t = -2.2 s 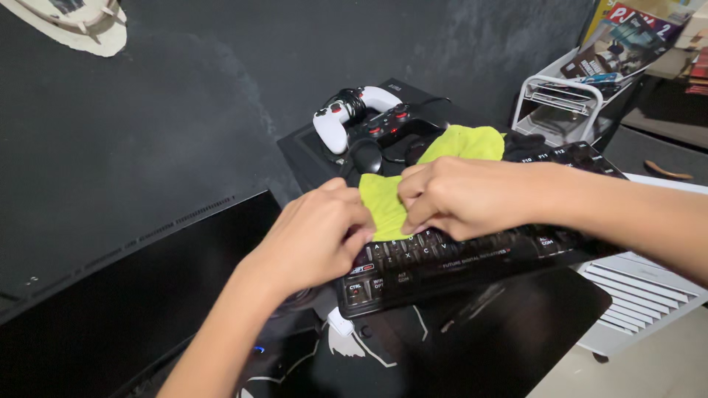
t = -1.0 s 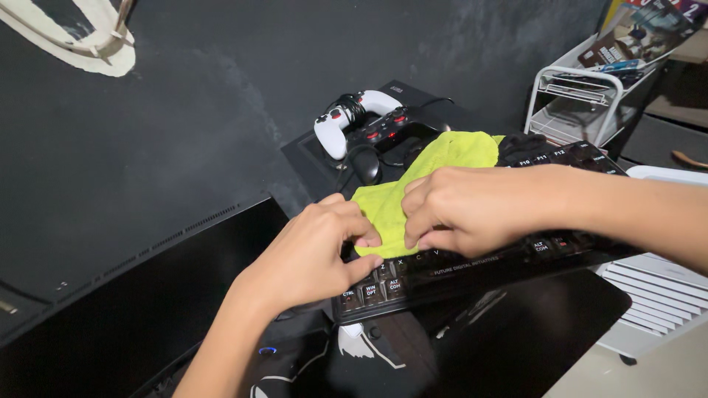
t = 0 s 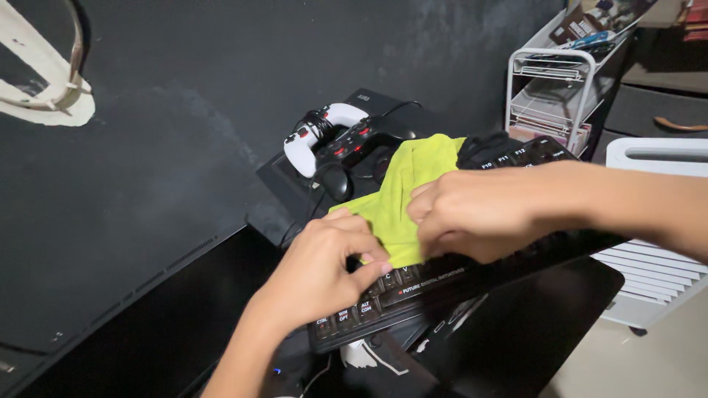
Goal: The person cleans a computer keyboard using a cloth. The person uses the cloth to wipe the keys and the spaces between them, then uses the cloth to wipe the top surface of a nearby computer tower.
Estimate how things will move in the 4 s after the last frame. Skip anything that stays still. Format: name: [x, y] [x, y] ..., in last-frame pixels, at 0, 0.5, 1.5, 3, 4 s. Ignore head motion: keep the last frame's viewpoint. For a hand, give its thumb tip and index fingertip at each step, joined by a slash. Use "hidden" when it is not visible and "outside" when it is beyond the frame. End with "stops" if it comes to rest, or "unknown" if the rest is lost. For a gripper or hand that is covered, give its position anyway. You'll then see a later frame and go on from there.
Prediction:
lime green and grey cleaning cloth: [412, 193] [419, 189] [459, 171] [438, 61] [409, 186]
left hand: [386, 267]/[383, 263] [417, 261]/[412, 254] [488, 225]/[476, 221] [330, 206]/[312, 184] [347, 329]/[274, 271]
right hand: [443, 258]/[435, 258] [476, 240]/[464, 247] [556, 212]/[544, 213] outside [373, 265]/[340, 273]

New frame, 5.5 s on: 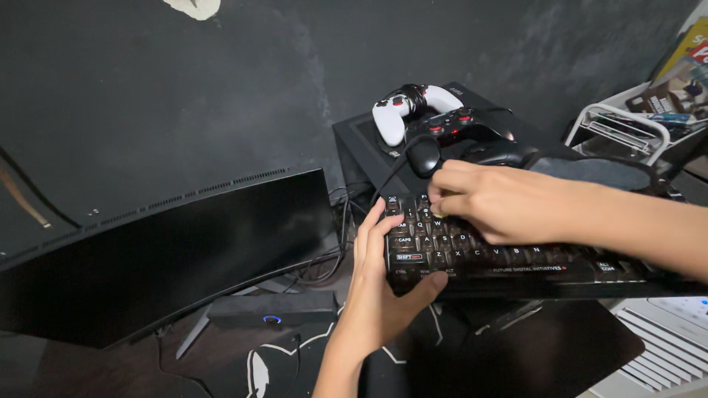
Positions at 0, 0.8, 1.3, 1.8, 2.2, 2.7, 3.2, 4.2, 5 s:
lime green and grey cleaning cloth: [570, 174] [558, 176] [554, 174] [548, 181] [547, 181] [544, 177] [540, 181] [534, 189] [534, 192]
right hand: [471, 224]/[439, 215] [449, 228]/[424, 215] [452, 225]/[427, 217] [468, 242]/[438, 231] [459, 242]/[444, 233] [443, 229]/[418, 220] [442, 241]/[422, 233] [449, 258]/[428, 245] [473, 276]/[442, 268]

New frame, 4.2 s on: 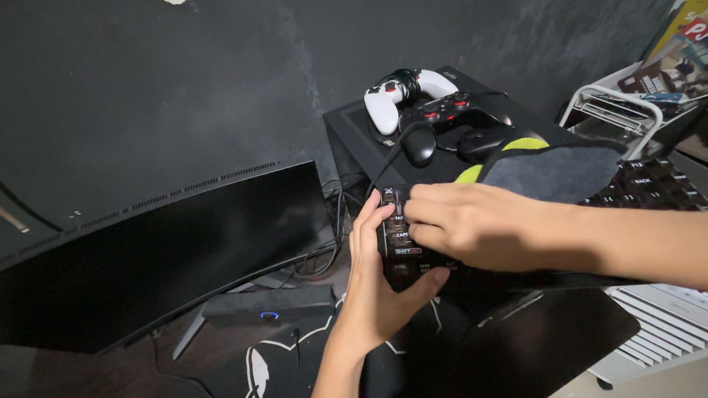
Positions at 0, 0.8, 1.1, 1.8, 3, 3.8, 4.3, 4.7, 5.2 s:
lime green and grey cleaning cloth: [537, 175] [536, 178] [538, 178] [543, 171] [508, 178] [546, 170] stops
left hand: [444, 278]/[386, 204] [450, 283]/[388, 202] [450, 284]/[388, 202] [446, 281]/[389, 202] [449, 279]/[391, 194] [469, 289]/[391, 194] stops
right hand: [448, 251]/[426, 237] [473, 269]/[442, 262] [468, 265]/[448, 256] [492, 249]/[452, 243] [504, 186]/[467, 183] [474, 238]/[445, 230] [490, 243]/[454, 239] [485, 248]/[454, 245] [473, 237]/[447, 238]

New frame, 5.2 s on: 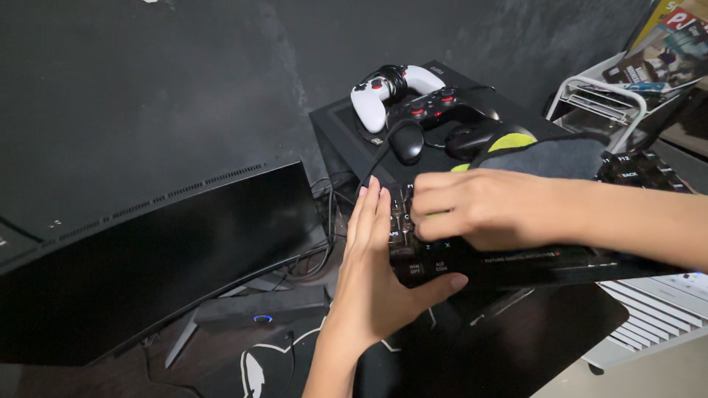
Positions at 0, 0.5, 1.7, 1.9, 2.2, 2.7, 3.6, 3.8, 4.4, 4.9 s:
lime green and grey cleaning cloth: [529, 161] [525, 157] [529, 151] [527, 153] [526, 147] [535, 149] [536, 145] [523, 158] [536, 149] [537, 164]
right hand: [462, 233]/[435, 234] [467, 236]/[440, 238] [487, 232]/[448, 232] [485, 236]/[449, 237] [485, 223]/[454, 234] [498, 226]/[466, 228] [515, 229]/[483, 232] [521, 201]/[493, 209] [523, 232]/[483, 227] [557, 181]/[529, 198]

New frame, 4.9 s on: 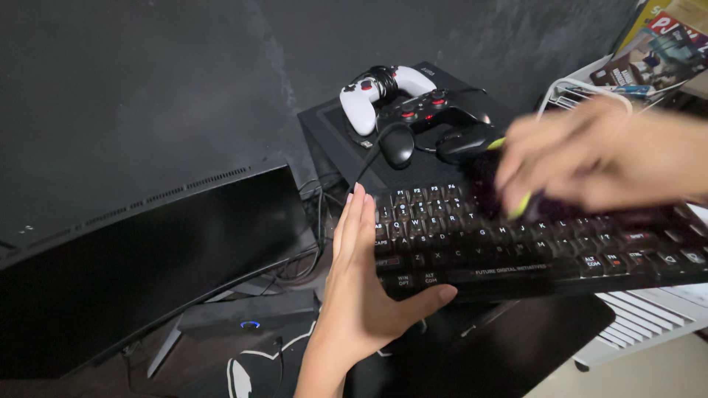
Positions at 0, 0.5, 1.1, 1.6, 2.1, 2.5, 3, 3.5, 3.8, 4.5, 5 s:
lime green and grey cleaning cloth: [537, 177] [580, 165] [590, 162] [581, 160] [578, 154] [555, 167] [574, 151] [546, 165] [532, 143] [538, 149] [533, 146]
left hand: [447, 296]/[363, 198] [454, 294]/[376, 197] [492, 296]/[407, 197] [490, 295]/[406, 197] [490, 295]/[409, 197] [491, 294]/[411, 195] [490, 293]/[411, 196] [489, 293]/[411, 197] [488, 293]/[411, 193] [488, 295]/[410, 196] [487, 295]/[408, 199]
right hand: [556, 194]/[528, 212] [559, 203]/[517, 196] [554, 246]/[526, 237] [552, 238]/[517, 233] [540, 230]/[515, 236] [544, 187]/[522, 198] [531, 215]/[508, 214] [529, 201]/[512, 216] [493, 204]/[466, 203] [495, 203]/[467, 206] [486, 190]/[457, 195]

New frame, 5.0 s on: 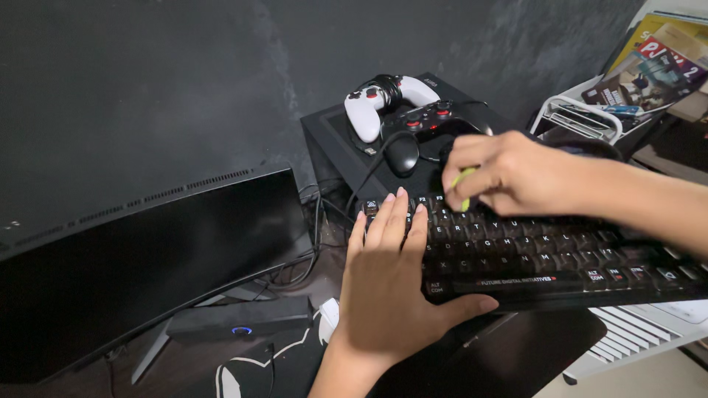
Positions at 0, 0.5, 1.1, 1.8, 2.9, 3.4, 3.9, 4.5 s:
lime green and grey cleaning cloth: [537, 160] [509, 158] [520, 159] [526, 153] [530, 152] [528, 155] [521, 157] [530, 158]
right hand: [489, 202]/[461, 206] [483, 178]/[452, 177] [484, 190]/[454, 190] [498, 213]/[460, 201] [461, 207]/[442, 203] [483, 224]/[451, 220] [484, 218]/[450, 220] [507, 245]/[464, 237]

